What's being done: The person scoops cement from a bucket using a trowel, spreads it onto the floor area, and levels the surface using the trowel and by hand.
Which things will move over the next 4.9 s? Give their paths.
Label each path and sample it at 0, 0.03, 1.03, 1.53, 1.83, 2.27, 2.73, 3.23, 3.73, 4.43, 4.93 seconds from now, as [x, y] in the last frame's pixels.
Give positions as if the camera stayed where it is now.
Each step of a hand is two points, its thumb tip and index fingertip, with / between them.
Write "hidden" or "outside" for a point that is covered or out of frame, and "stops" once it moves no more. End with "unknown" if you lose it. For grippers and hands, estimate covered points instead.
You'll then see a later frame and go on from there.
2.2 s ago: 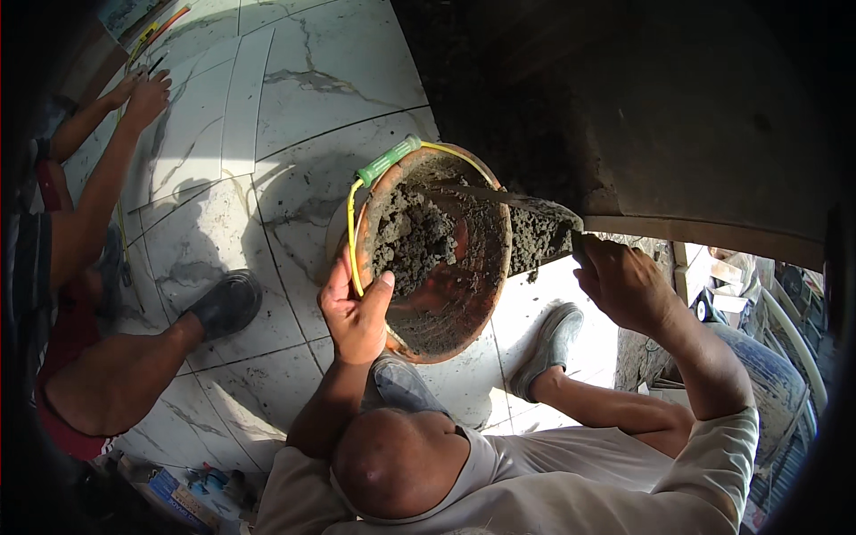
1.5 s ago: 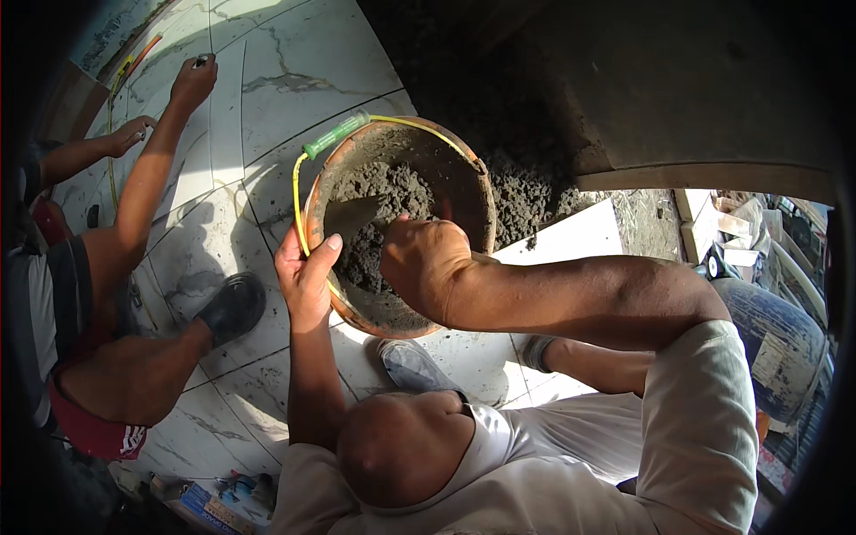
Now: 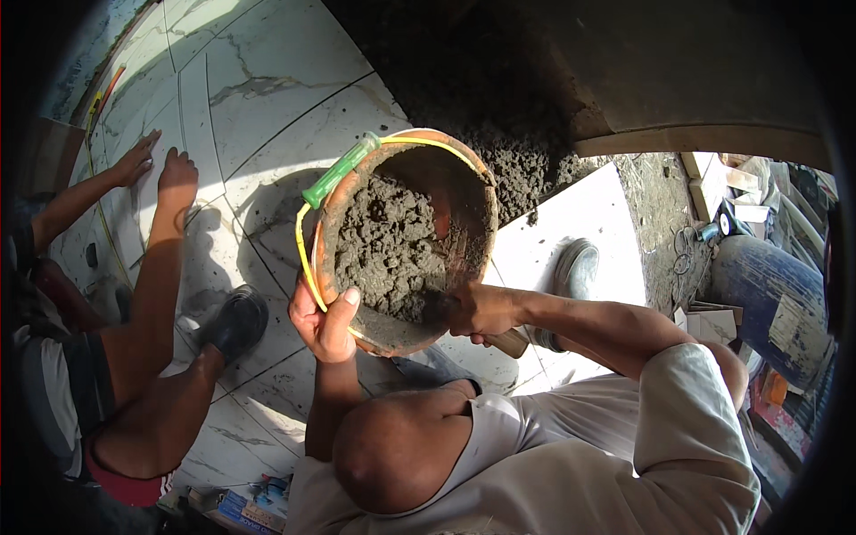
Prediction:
orange bucket with yellow handle: [405, 242] [408, 245] [347, 236] [378, 220] [404, 227] [409, 245] [362, 238] [342, 238] [315, 238] [284, 241] [284, 241]
trowel with wooden handle: [435, 309] [430, 306] [539, 81] [549, 145] [442, 224] [480, 242] [378, 298] [562, 141] [589, 121] [548, 164] [535, 172]
left hand: [351, 295]/[332, 251] [351, 296]/[333, 254] [262, 286]/[244, 259] [318, 260]/[297, 231] [379, 268]/[356, 225] [389, 296]/[371, 248] [286, 301]/[261, 257] [258, 293]/[242, 263] [237, 274]/[228, 250] [195, 357]/[170, 333] [275, 220]/[251, 141]
right hand: [449, 326]/[448, 324] [442, 334]/[443, 333] [531, 106]/[539, 101] [584, 221]/[587, 200] [480, 264]/[474, 252] [499, 266]/[498, 265] [410, 347]/[396, 342] [555, 229]/[549, 211] [593, 161]/[599, 158] [550, 196]/[555, 191] [542, 211]/[541, 192]

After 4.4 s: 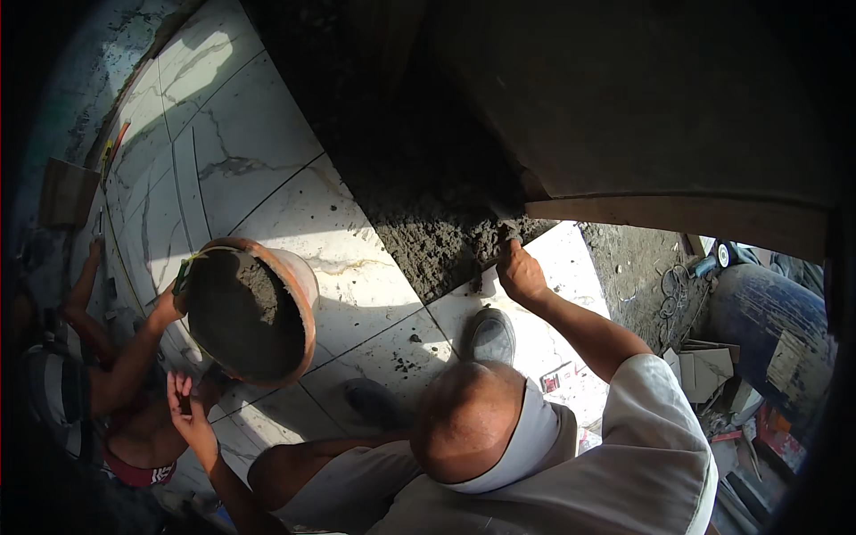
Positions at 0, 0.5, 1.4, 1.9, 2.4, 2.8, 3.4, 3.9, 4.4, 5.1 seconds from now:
orange bucket with yellow handle: [251, 312] [251, 312] [251, 312] [256, 308] [210, 164] [219, 126] stops
trowel with wooden handle: [503, 223] [486, 234] [453, 163] [461, 164] [475, 187] [410, 186] [395, 192] [382, 173] [408, 188] [400, 173]
left hand: [190, 392]/[172, 373] [217, 327]/[196, 272] [199, 320]/[183, 296] [240, 366]/[243, 351] [190, 230]/[191, 211] [194, 179]/[203, 169] [338, 304]/[323, 278] [356, 320]/[340, 296] [359, 317]/[343, 292] [337, 318]/[321, 293]
right hand: [504, 257]/[511, 250] [490, 276]/[493, 254] [466, 160]/[481, 159] [451, 198]/[465, 198] [447, 218]/[460, 206] [372, 208]/[393, 210] [362, 218]/[379, 211] [377, 204]/[390, 196] [381, 214]/[392, 220] [373, 189]/[373, 193]

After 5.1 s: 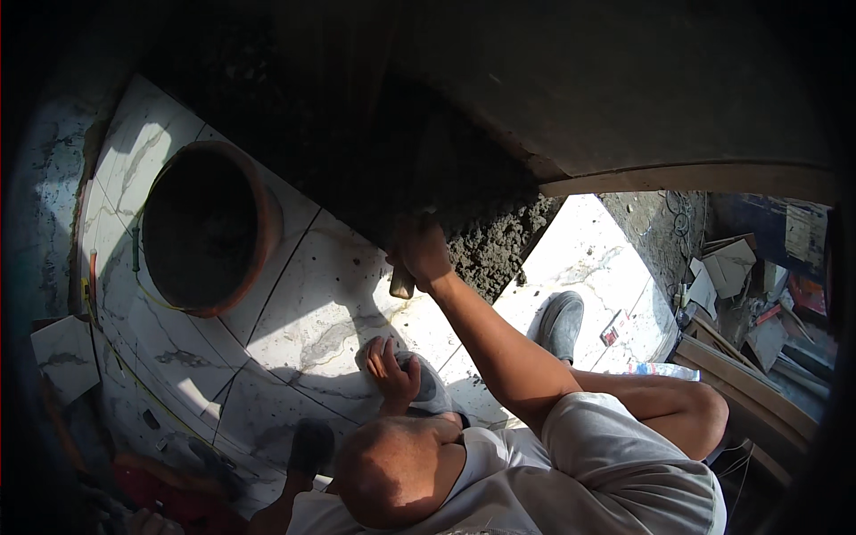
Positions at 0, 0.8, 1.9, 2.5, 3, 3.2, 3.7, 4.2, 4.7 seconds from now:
trowel with wooden handle: [431, 195] [440, 161] [517, 162] [491, 212] [464, 225] [479, 234] [528, 234] [507, 232] [483, 250]
left hand: [416, 357]/[391, 339] [437, 350]/[413, 331] [432, 352]/[408, 335] [433, 351]/[411, 332] [431, 350]/[411, 332] [428, 351]/[408, 332] [300, 342]/[297, 330] [243, 340]/[243, 332] [429, 354]/[408, 334]
right hand: [410, 221]/[410, 224] [394, 185]/[399, 179] [514, 191]/[513, 166] [487, 249]/[497, 255] [472, 244]/[469, 249] [485, 259]/[480, 263] [525, 243]/[521, 252] [506, 245]/[504, 257] [483, 265]/[480, 277]

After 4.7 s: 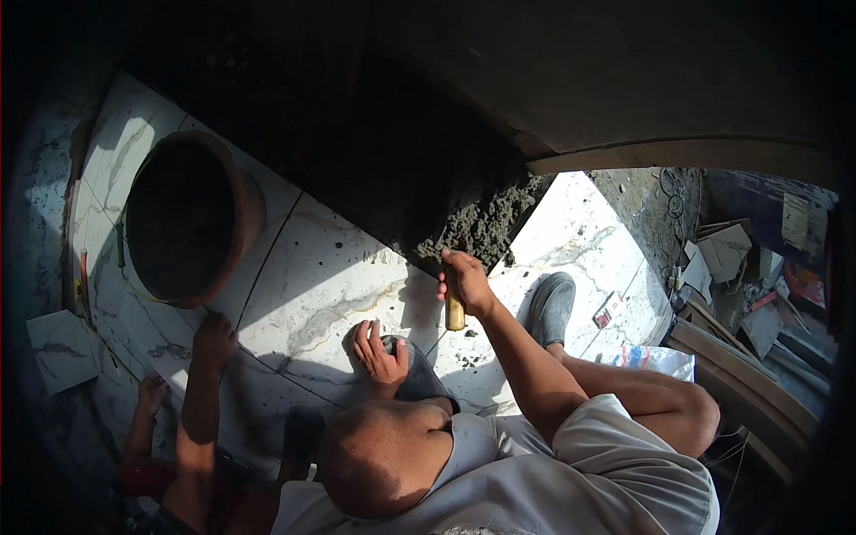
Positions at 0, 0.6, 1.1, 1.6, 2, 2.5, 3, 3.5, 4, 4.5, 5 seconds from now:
trowel with wooden handle: [445, 235] [358, 241] [409, 240] [472, 294] [427, 257] [397, 219] [413, 213] [483, 290] [419, 348] [393, 337] [419, 230]
left hand: [399, 344]/[376, 325] [399, 340]/[373, 325] [405, 339]/[378, 323] [401, 342]/[376, 326] [291, 301]/[267, 296] [274, 278]/[249, 280] [284, 273]/[250, 269] [271, 277]/[235, 267] [288, 297]/[254, 261] [281, 290]/[250, 249] [269, 315]/[259, 279]
right hand: [446, 251]/[443, 263] [369, 242]/[380, 256] [416, 232]/[428, 246] [499, 298]/[504, 310] [435, 266]/[437, 281] [400, 222]/[400, 236] [412, 217]/[411, 231] [465, 312]/[458, 297] [434, 328]/[423, 321] [413, 312]/[402, 307] [431, 271]/[436, 256]

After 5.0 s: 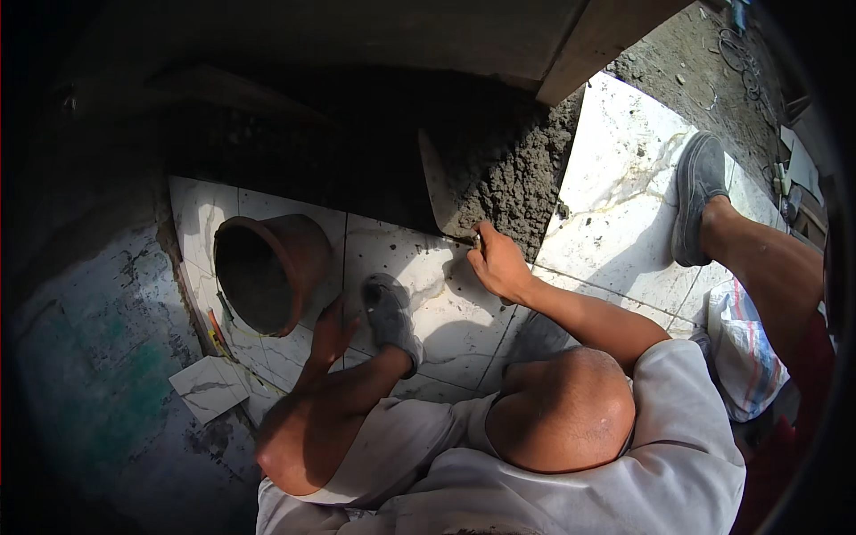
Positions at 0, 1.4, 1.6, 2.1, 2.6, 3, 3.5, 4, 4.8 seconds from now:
trowel with wooden handle: [451, 214] [537, 189] [533, 179] [550, 168] [509, 176] [511, 169] [549, 215] [540, 176] [551, 146]
left hand: [357, 320]/[343, 293] [409, 306]/[406, 275] [403, 305]/[399, 275] [402, 303]/[399, 274] [406, 304]/[401, 274] [408, 306]/[404, 275] [408, 306]/[404, 275] [407, 305]/[404, 275] [402, 303]/[399, 274]
right hand: [474, 250]/[479, 232] [538, 200]/[531, 215] [531, 185]/[524, 201] [539, 175]/[532, 188] [505, 184]/[501, 201] [504, 188]/[510, 197] [541, 233]/[544, 243] [540, 190]/[538, 201] [550, 163]/[549, 169]

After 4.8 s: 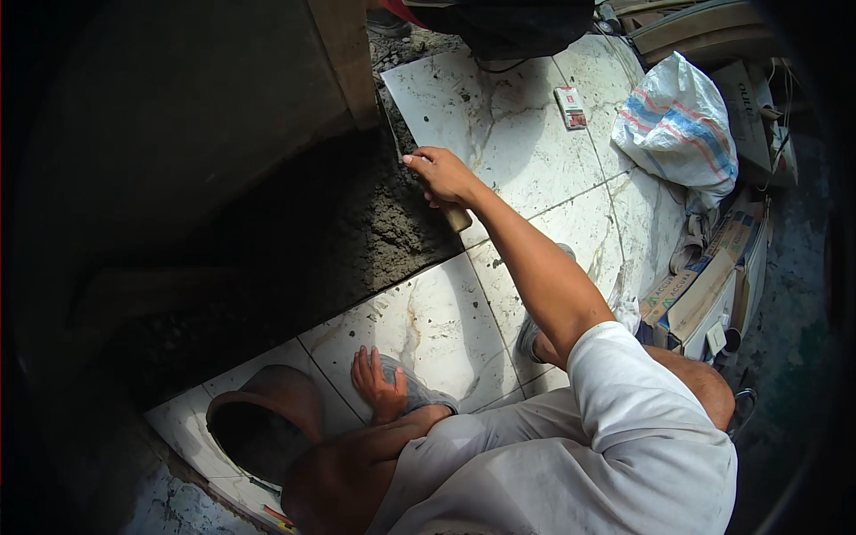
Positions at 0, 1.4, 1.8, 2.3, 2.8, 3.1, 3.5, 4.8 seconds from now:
trowel with wooden handle: [400, 151] [416, 202] [428, 209] [380, 261] [367, 229] [332, 250] [389, 210] [330, 265]
cut tile with brown back: [154, 294] [154, 294] [154, 294] [154, 294] [154, 294] [154, 294] [152, 275] [129, 305]
right hand: [408, 163]/[414, 171] [424, 211]/[439, 231] [437, 230]/[449, 240] [395, 287]/[413, 288] [374, 255]/[389, 255] [347, 267]/[361, 257] [405, 228]/[420, 227] [346, 278]/[361, 274]

